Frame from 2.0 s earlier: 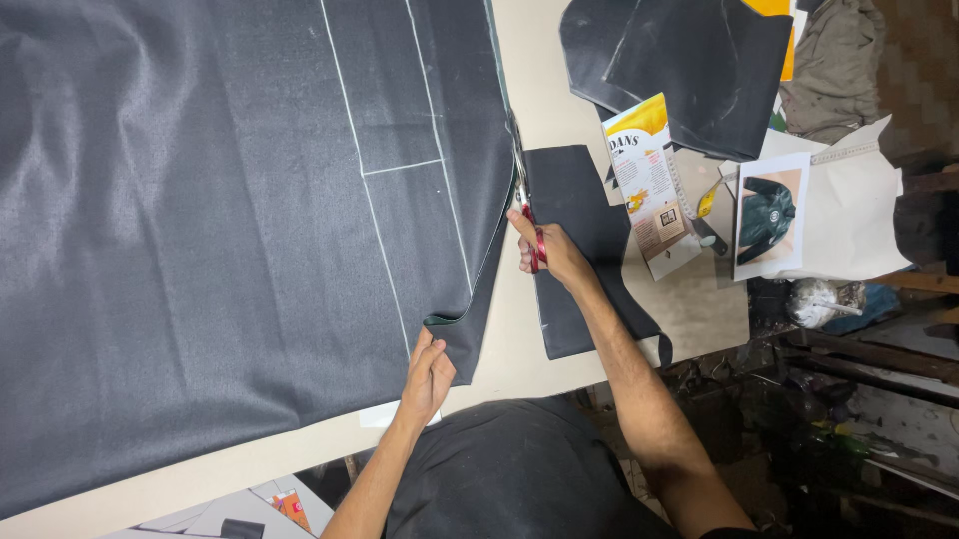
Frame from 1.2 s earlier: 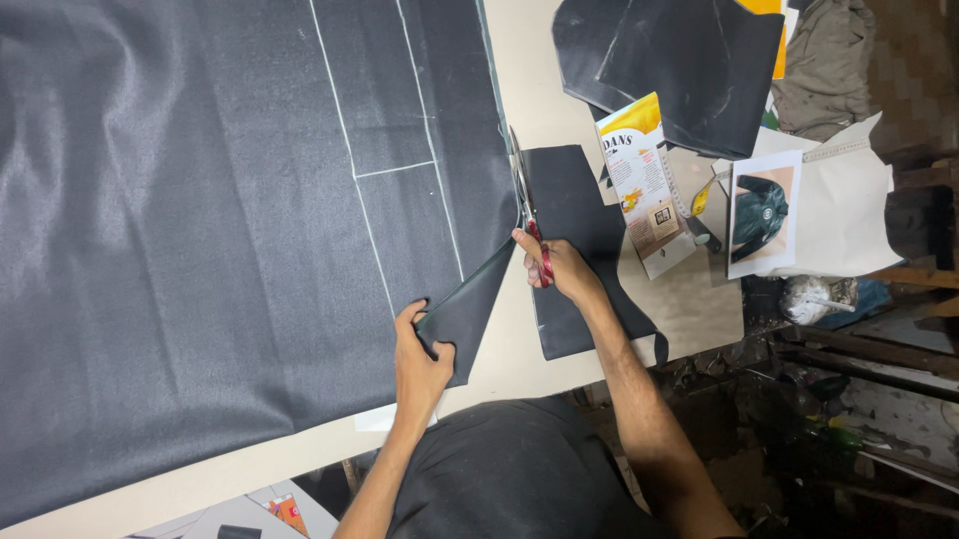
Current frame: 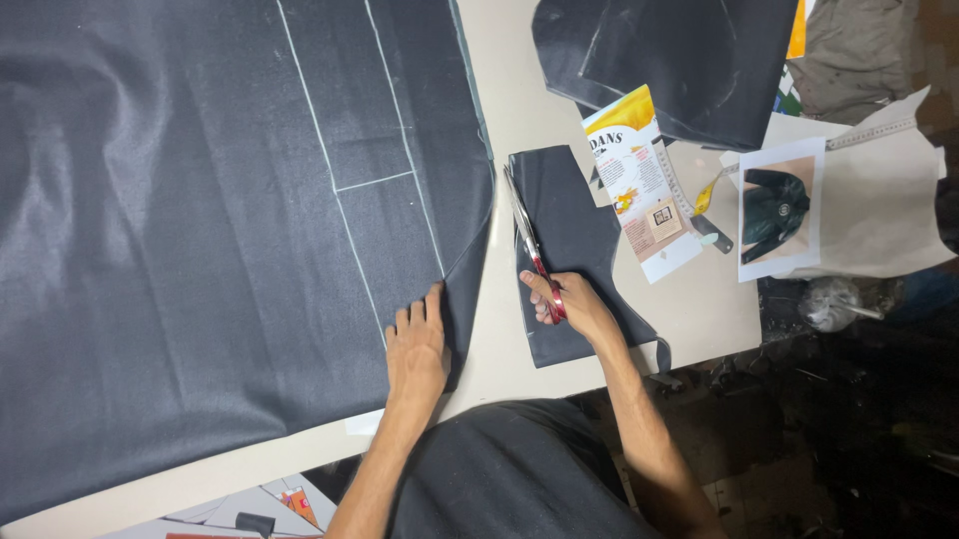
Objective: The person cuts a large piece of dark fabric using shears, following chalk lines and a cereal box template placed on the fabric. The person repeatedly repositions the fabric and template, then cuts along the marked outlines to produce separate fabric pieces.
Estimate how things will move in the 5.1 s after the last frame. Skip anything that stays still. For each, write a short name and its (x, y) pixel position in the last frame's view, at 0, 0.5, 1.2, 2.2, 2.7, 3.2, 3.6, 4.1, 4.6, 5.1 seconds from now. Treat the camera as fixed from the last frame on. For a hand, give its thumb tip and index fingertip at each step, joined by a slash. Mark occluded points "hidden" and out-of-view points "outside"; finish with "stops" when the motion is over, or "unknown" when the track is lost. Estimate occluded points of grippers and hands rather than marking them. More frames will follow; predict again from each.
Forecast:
red-handled shears: (532, 249) (522, 254) (503, 235) (510, 251) (508, 250) (509, 252) (553, 249) (565, 252) (576, 242) (584, 237)
left hand: (430, 344)/(433, 281) (484, 319)/(463, 302) (452, 322)/(444, 309) (457, 320)/(453, 302) (421, 318)/(431, 320) (407, 323)/(421, 324) (471, 360)/(475, 336) (379, 343)/(374, 316) (491, 372)/(490, 353) (386, 368)/(387, 368)
right hand: (526, 273)/(537, 303) (519, 280)/(529, 311) (502, 255)/(506, 291) (510, 272)/(515, 305) (508, 274)/(516, 306) (508, 275)/(515, 308) (549, 278)/(550, 306) (556, 278)/(560, 308) (559, 270)/(567, 297) (562, 262)/(573, 291)

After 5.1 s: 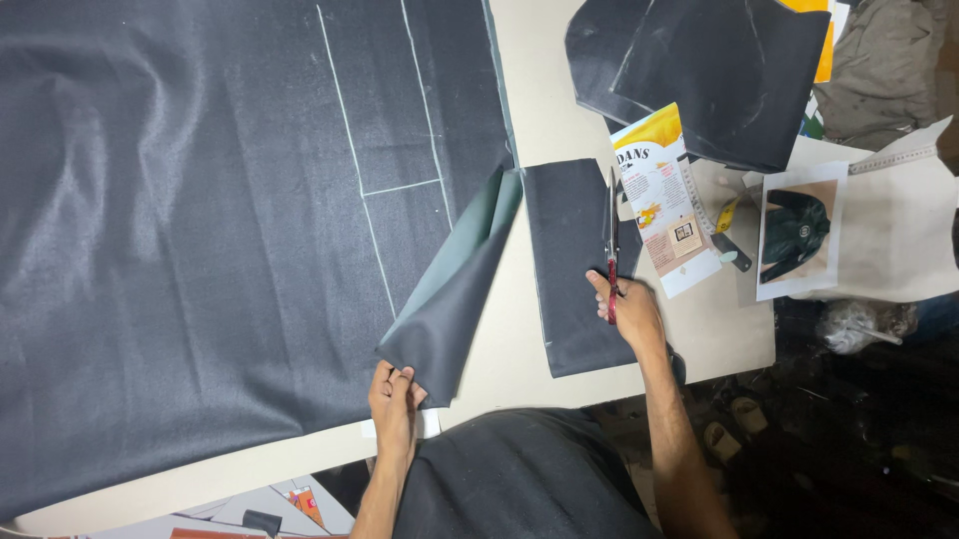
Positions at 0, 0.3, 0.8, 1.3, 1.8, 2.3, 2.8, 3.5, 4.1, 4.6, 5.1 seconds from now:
red-handled shears: (611, 250) (609, 250) (609, 249) (609, 248) (610, 246) (614, 246) (610, 232) (611, 216) stops
large dark chalk-marked fabric: (261, 223) (257, 224) (259, 223) (251, 224) (251, 224) (251, 224) (251, 224) (251, 224) (251, 224) (221, 237) (223, 213)
left hand: (409, 371)/(410, 371) (398, 375)/(397, 375) (419, 372)/(422, 372) (367, 368)/(359, 344) (333, 378)/(308, 351) (335, 378)/(310, 350) (336, 378)/(311, 351) (336, 379)/(318, 349) (339, 380)/(319, 348) (141, 478)/(69, 506) (59, 467)/outside
right hand: (588, 273)/(598, 303) (586, 275)/(597, 304) (585, 273)/(596, 303) (585, 272)/(595, 302) (586, 268)/(595, 299) (597, 277)/(617, 300) (604, 288)/(625, 272) (405, 398)/(401, 348) (447, 408)/(447, 354) (526, 388)/(519, 377) (520, 382)/(513, 376)

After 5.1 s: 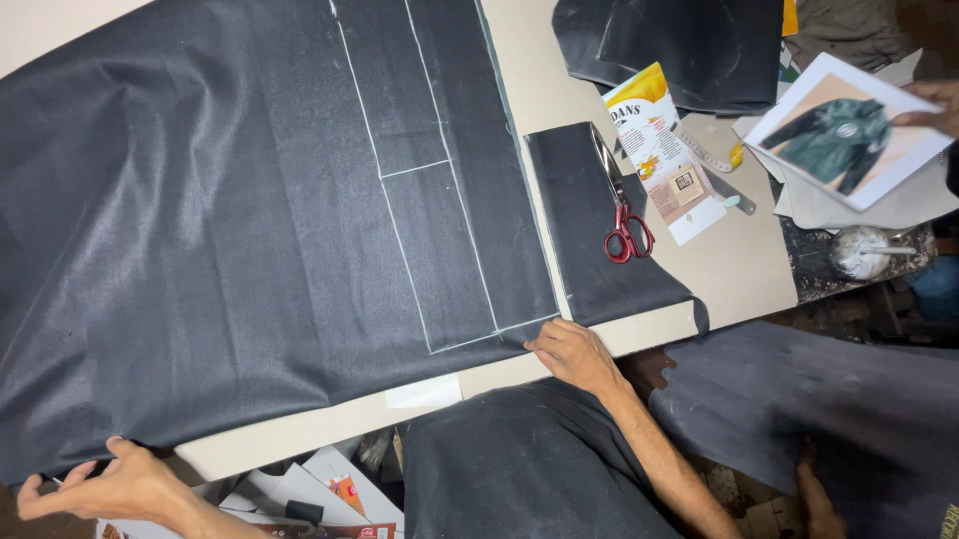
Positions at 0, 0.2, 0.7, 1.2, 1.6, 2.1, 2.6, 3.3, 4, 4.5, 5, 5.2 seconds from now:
cereal box template: (661, 151) (661, 151) (661, 151) (661, 151) (661, 151) (661, 151) (657, 140) (733, 97) (532, 242) (469, 174) (472, 157) (466, 153)
left hand: (119, 456)/(51, 484) (123, 457)/(57, 480) (364, 318)/(342, 287) (364, 318)/(344, 288) (360, 316)/(339, 286) (364, 319)/(344, 290) (372, 318)/(353, 288) (375, 322)/(353, 294) (520, 301)/(503, 254) (460, 140)/(406, 102) (455, 101)/(423, 66) (448, 94)/(422, 57)
right hand: (538, 352)/(530, 346) (538, 351)/(531, 345) (509, 322)/(505, 290) (509, 317)/(504, 286) (505, 313)/(499, 284) (572, 253)/(570, 239) (651, 206)/(702, 166) (810, 126)/(802, 103) (579, 226)/(580, 188) (526, 280)/(537, 238) (521, 264)/(534, 215) (516, 278)/(523, 233)

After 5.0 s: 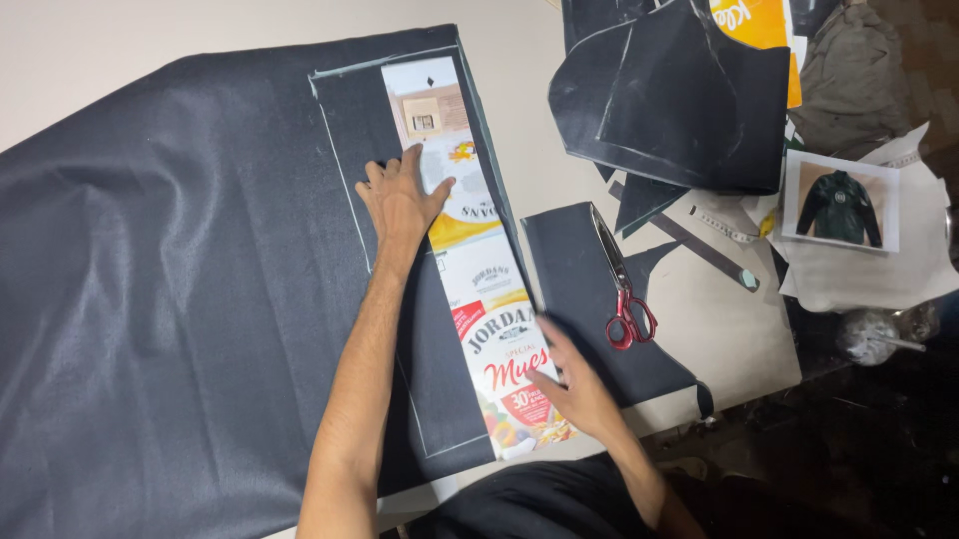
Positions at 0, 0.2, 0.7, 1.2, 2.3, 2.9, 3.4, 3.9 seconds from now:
left hand: (451, 186)/(416, 149) (443, 176)/(414, 138) (432, 143)/(414, 99) (423, 154)/(414, 100) (425, 165)/(413, 115) stops
right hand: (529, 376)/(540, 317) (521, 381)/(528, 329) (516, 379)/(528, 338) (532, 413)/(543, 392) (520, 291)/(525, 265) (500, 276)/(507, 249) (490, 287)/(495, 258) (490, 289)/(494, 260)

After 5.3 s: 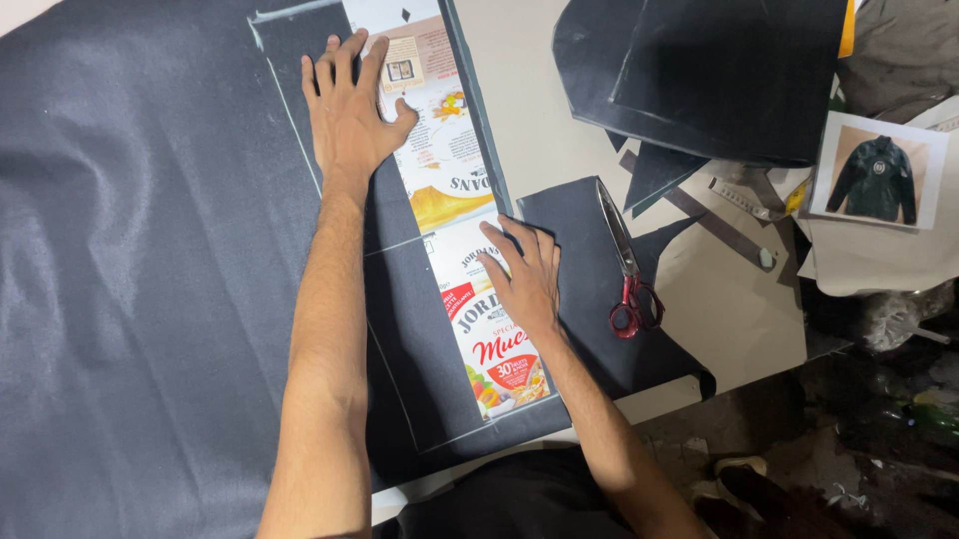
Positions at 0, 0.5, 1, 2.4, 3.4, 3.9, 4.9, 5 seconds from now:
pale tailor's chalk: (766, 258) (766, 258) (766, 258) (766, 258) (774, 250) (484, 17) (442, 20) (447, 40)
right hand: (482, 260)/(486, 227) (493, 319)/(488, 280) (500, 370)/(497, 326) (498, 368)/(496, 325) (766, 250)/(779, 235) (488, 37)/(493, 11) (445, 29)/(444, 11) (451, 47)/(449, 30)

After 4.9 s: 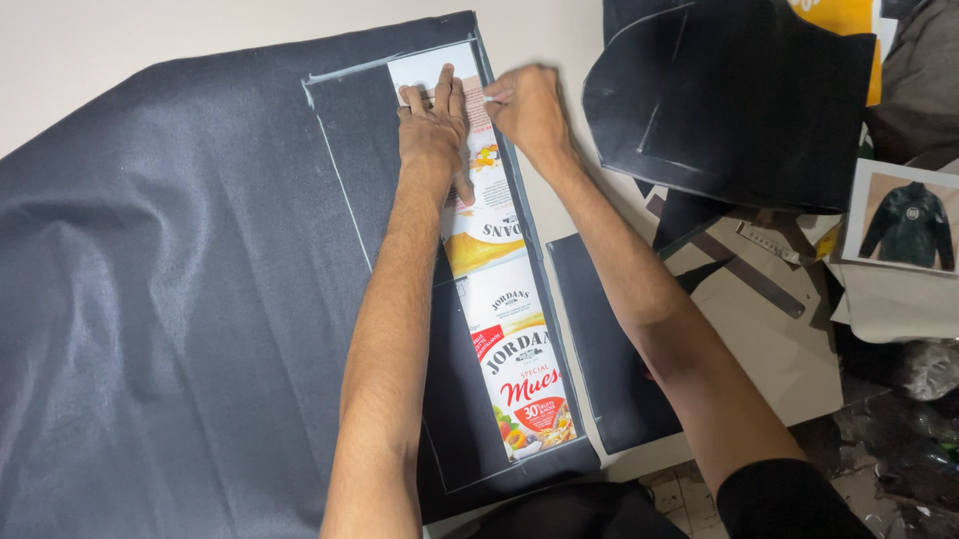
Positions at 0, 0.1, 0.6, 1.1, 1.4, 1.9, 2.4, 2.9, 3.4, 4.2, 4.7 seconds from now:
pale tailor's chalk: (490, 99) (494, 116) (483, 51) (493, 93) (528, 204) (515, 133) (516, 160) (531, 166) (515, 129) (540, 213) (559, 269)
left hand: (459, 212)/(453, 80) (460, 212)/(453, 78) (462, 209)/(458, 77) (462, 210)/(458, 77) (464, 212)/(462, 78) (462, 210)/(457, 79) (469, 213)/(465, 94) (469, 185)/(491, 138) (496, 228)/(497, 142) (508, 231)/(503, 184) (518, 253)/(525, 230)
right hand: (490, 103)/(488, 88) (494, 119)/(493, 104) (482, 57)/(483, 42) (494, 98)/(493, 83) (521, 198)/(521, 184) (508, 133)/(510, 117) (512, 157)/(512, 144) (529, 166)/(528, 147) (515, 124)/(513, 112) (536, 199)/(534, 188) (553, 246)/(551, 236)

